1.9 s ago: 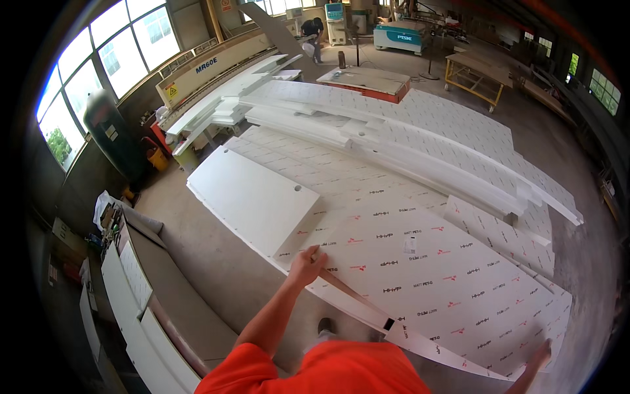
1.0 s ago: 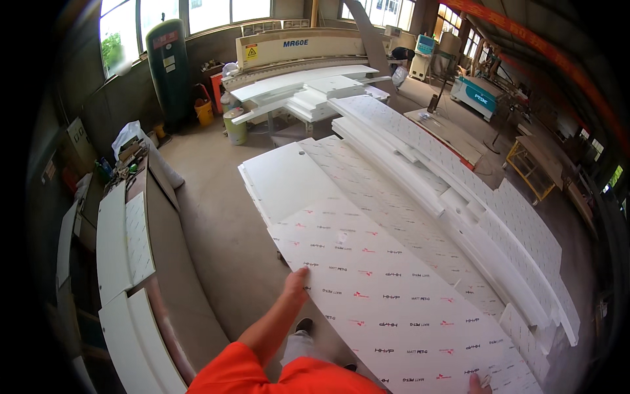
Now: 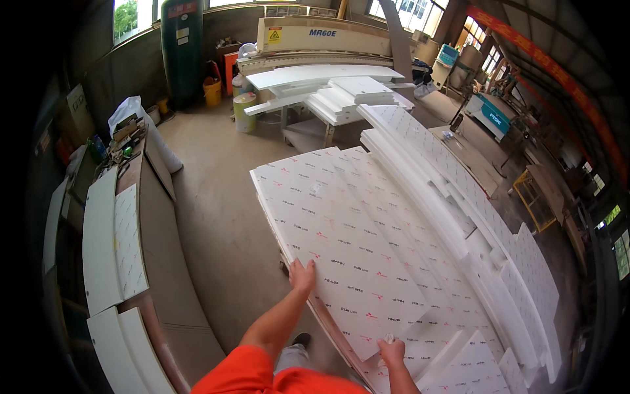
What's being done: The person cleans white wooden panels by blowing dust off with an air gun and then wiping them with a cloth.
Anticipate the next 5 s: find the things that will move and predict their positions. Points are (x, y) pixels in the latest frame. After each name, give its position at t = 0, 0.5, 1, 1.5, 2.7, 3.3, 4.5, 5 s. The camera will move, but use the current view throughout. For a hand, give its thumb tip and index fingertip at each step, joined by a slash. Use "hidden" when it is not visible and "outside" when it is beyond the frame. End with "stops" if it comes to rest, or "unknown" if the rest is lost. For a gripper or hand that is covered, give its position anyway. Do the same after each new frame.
beige wiping cloth: (388, 343) (346, 393) outside outside hidden (81, 349) hidden hidden
orange air gun with hose: hidden hidden hidden hidden hidden hidden (73, 320) (78, 254)
left hand: (312, 261)/(296, 259) (312, 383)/(310, 380) outside unknown
right hand: (379, 341)/(383, 344) (346, 380)/(341, 384) outside outside unknown

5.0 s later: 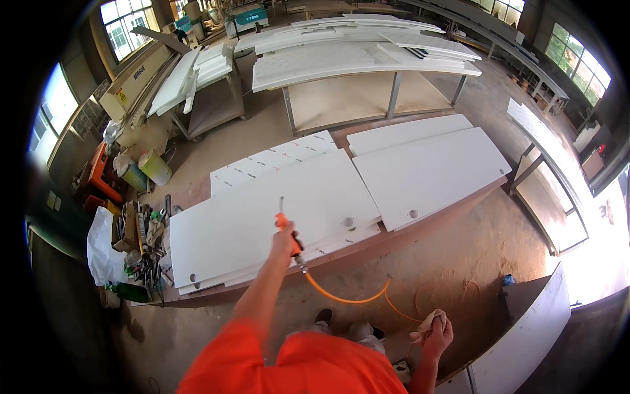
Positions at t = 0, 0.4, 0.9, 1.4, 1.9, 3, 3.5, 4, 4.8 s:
beige wiping cloth: (429, 325) (392, 325) (465, 357) (498, 340) (422, 194) (365, 155) (371, 171) (363, 160) (410, 150)
orange air gun with hose: (287, 232) (298, 272) (506, 319) (509, 377) hidden hidden hidden hidden hidden
left hand: (293, 224)/(295, 233) (304, 274)/(298, 282) (476, 328)/(472, 308) (384, 256)/(381, 258) (373, 225)/(390, 229) (372, 234)/(396, 234) (371, 239)/(396, 237) (376, 236)/(395, 234) (389, 215)/(384, 210)
right hand: (440, 317)/(438, 316) (400, 317)/(397, 314) (481, 346)/(476, 348) (509, 335)/(507, 335) (410, 214)/(417, 196) (357, 175)/(358, 156) (368, 194)/(364, 173) (359, 173)/(360, 155) (395, 162)/(406, 151)

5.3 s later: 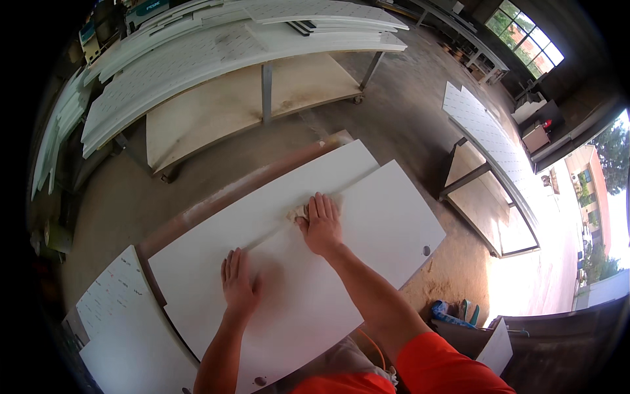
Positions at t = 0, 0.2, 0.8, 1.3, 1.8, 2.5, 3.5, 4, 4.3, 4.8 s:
beige wiping cloth: (313, 211) (382, 174) (392, 166) (390, 166) (416, 250) (397, 266) (390, 268) (378, 262) (256, 244) (351, 215)
left hand: (257, 275)/(243, 255) (259, 281)/(245, 258) (255, 279)/(240, 257) (253, 278)/(239, 256) (244, 277)/(232, 256) (241, 278)/(231, 256) (221, 369)/(204, 356) (226, 383)/(222, 375) (229, 385)/(225, 375) (229, 385)/(236, 380)
right hand: (301, 219)/(315, 198) (364, 178)/(377, 165) (383, 173)/(397, 162) (384, 172)/(398, 163) (403, 253)/(424, 241) (384, 282)/(404, 263) (374, 286)/(395, 269) (370, 271)/(393, 252) (256, 259)/(274, 224) (339, 225)/(360, 204)

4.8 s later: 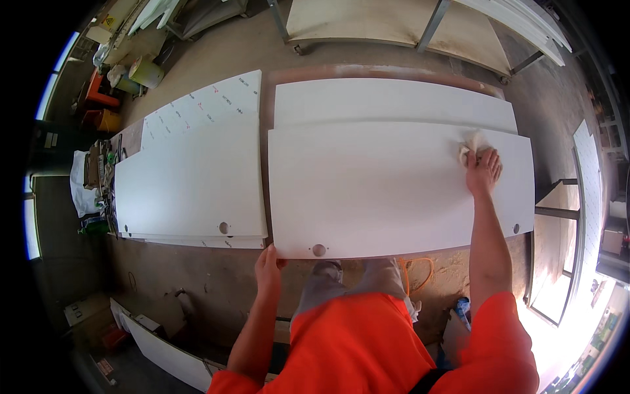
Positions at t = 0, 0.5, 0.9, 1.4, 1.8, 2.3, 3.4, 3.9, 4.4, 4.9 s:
white panel with printed film: (399, 187) (400, 180) (413, 191) (420, 152) (409, 170) (411, 188) (410, 183) stops
beige wiping cloth: (475, 152) (342, 243) (445, 248) (513, 173) (457, 100) (354, 139) (363, 186) (452, 218) (479, 213) (505, 213)
left hand: (269, 247)/(279, 246) (278, 245)/(288, 253) (287, 271)/(296, 279) (252, 195)/(257, 188) (272, 189)/(279, 194) (303, 232)/(286, 218) (267, 228)/(256, 206) (315, 181)/(301, 153) (296, 188)/(285, 156) (295, 191)/(285, 157)
right hand: (463, 153)/(485, 148) (338, 264)/(343, 231) (452, 252)/(454, 233) (511, 179)/(510, 163) (450, 107)/(459, 98) (338, 169)/(357, 122) (346, 206)/(347, 182) (424, 228)/(447, 215) (458, 218)/(480, 209) (495, 216)/(509, 211)

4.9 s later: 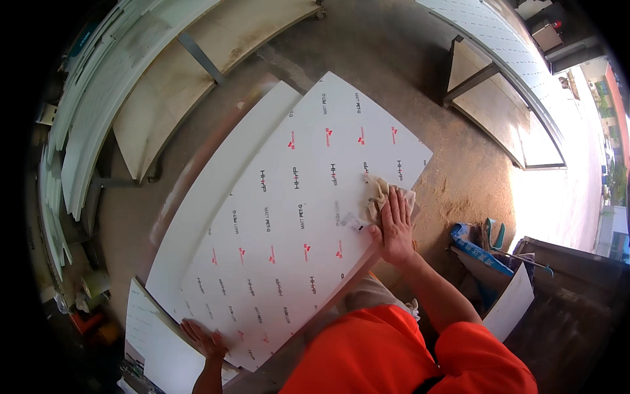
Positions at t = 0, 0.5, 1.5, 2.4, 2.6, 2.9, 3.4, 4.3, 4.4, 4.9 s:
white panel with printed film: (295, 217) (295, 217) (295, 217) (295, 217) (298, 222) (299, 230) (291, 231) (300, 220) (305, 214) (372, 87)
beige wiping cloth: (386, 200) (403, 122) (350, 93) (319, 91) (365, 96) (422, 143) (424, 164) (434, 130) (439, 124) (494, 26)
left hand: (215, 331)/(190, 320) (215, 333)/(189, 321) (249, 252)/(218, 231) (247, 251)/(209, 235) (245, 247)/(206, 233) (241, 236)/(206, 223) (270, 235)/(236, 227) (340, 280)/(341, 268) (337, 280)/(336, 267) (363, 212)/(350, 177)
right hand: (372, 220)/(392, 190) (397, 144)/(411, 123) (340, 109)/(361, 83) (281, 125)/(295, 91) (357, 101)/(374, 106) (416, 142)/(419, 157) (421, 162)/(423, 175) (422, 138)/(421, 142) (429, 131)/(426, 135) (494, 22)/(482, 31)

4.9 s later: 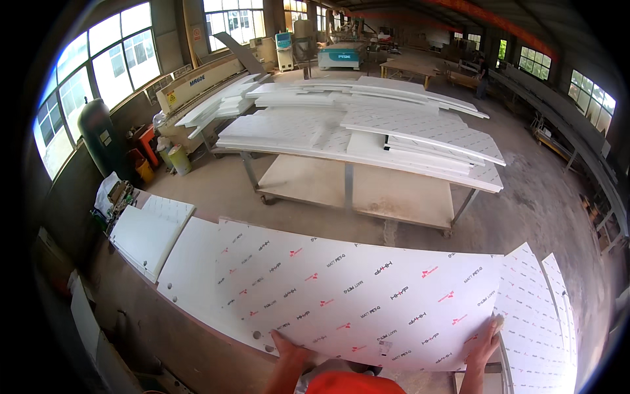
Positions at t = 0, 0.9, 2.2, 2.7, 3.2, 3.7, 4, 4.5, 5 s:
white panel with printed film: (359, 300) (344, 185) (280, 123) (272, 133) stops
beige wiping cloth: (495, 325) hidden (332, 116) (328, 135) (328, 135) (328, 185) (320, 227) (277, 298) (234, 312)
left hand: (272, 328)/(291, 315) (331, 156)/(340, 146) (265, 136)/(266, 136) (276, 145)/(265, 151) (291, 144)/(285, 149) (326, 186)/(326, 185) (345, 229)/(324, 236) (333, 389)/outside outside
right hand: (495, 322)/(480, 325) (476, 167)/(467, 165) (324, 117)/(324, 118) (325, 136)/(327, 134) (327, 137)/(323, 136) (333, 179)/(332, 183) (312, 221)/(306, 225) (275, 301)/(266, 289) (235, 321)/(231, 299)

